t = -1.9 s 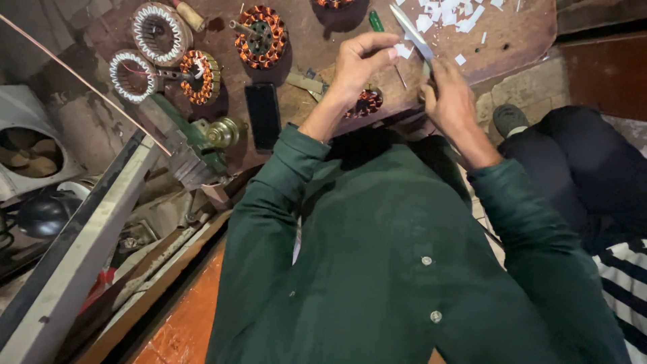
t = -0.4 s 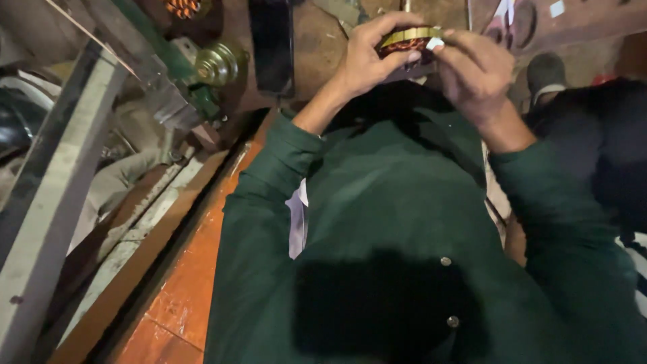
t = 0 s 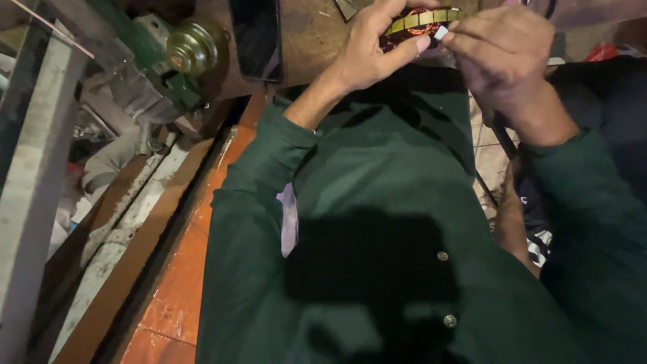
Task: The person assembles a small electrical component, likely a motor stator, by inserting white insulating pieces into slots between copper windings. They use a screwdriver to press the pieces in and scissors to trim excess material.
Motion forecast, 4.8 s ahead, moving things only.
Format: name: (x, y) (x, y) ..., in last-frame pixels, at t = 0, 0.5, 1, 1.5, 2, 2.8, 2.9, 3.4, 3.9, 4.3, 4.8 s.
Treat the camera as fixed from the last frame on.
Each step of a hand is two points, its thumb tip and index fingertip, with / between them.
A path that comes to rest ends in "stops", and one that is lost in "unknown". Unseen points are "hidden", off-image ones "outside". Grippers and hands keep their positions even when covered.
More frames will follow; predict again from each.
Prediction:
copper-wound stator with yellow rim: (420, 27) (433, 24) (434, 23) (436, 24) (426, 62) (425, 80) (425, 78) (419, 75) (420, 40) (421, 31) (421, 28)
green-handled screwdriver: hidden hidden hidden hidden hidden hidden hidden hidden hidden (527, 9) (509, 48)
small white insulating piece: (441, 33) (446, 27) (447, 25) (451, 25) (432, 68) hidden hidden hidden hidden hidden hidden
left hand: (421, 40)/(427, 2) (435, 32)/(433, 9) (437, 35)/(434, 4) (437, 35)/outside (422, 78)/(437, 39) (424, 105)/(433, 78) (423, 105)/(432, 78) (419, 94)/(423, 77) (420, 48)/(409, 11) (430, 43)/(429, 9) (426, 40)/(436, 6)
right hand: (457, 40)/(453, 39) (470, 42)/(457, 36) (470, 37)/(455, 33) (464, 40)/(466, 24) (439, 67)/(452, 44) (432, 93)/(445, 67) (432, 93)/(445, 66) (433, 90)/(438, 67) outside (467, 16)/(486, 3) (462, 28)/(472, 27)

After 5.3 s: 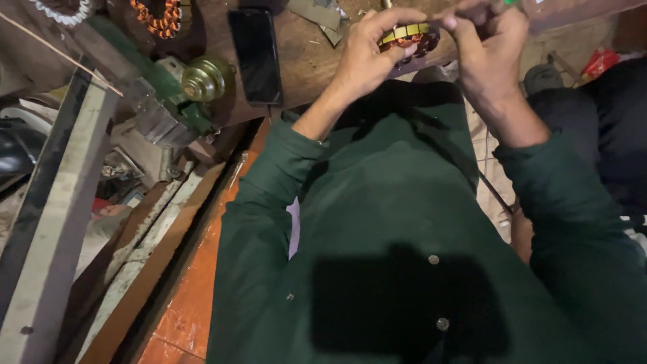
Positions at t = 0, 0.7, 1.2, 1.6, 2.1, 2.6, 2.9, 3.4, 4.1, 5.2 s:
copper-wound stator with yellow rim: (407, 40) (402, 41) (394, 47) (393, 47) (405, 51) (405, 51) (405, 51) (405, 51) (405, 51) (390, 48)
scissors with pink handles: (496, 9) (496, 9) (496, 9) (496, 9) outside (449, 64) (452, 52) (447, 57) (510, 15) (510, 15)
green-handled screwdriver: (497, 7) (488, 42) outside outside stops
small white insulating piece: hidden hidden hidden hidden outside outside outside outside (443, 17) (410, 52)
left hand: (408, 48)/(418, 16) (406, 49)/(415, 19) (393, 50)/(401, 17) (395, 50)/(400, 18) outside outside outside (426, 4)/outside (435, 22)/(442, 4) (388, 52)/(389, 19)
right hand: (454, 19)/(460, 18) (438, 37)/(443, 33) outside unknown

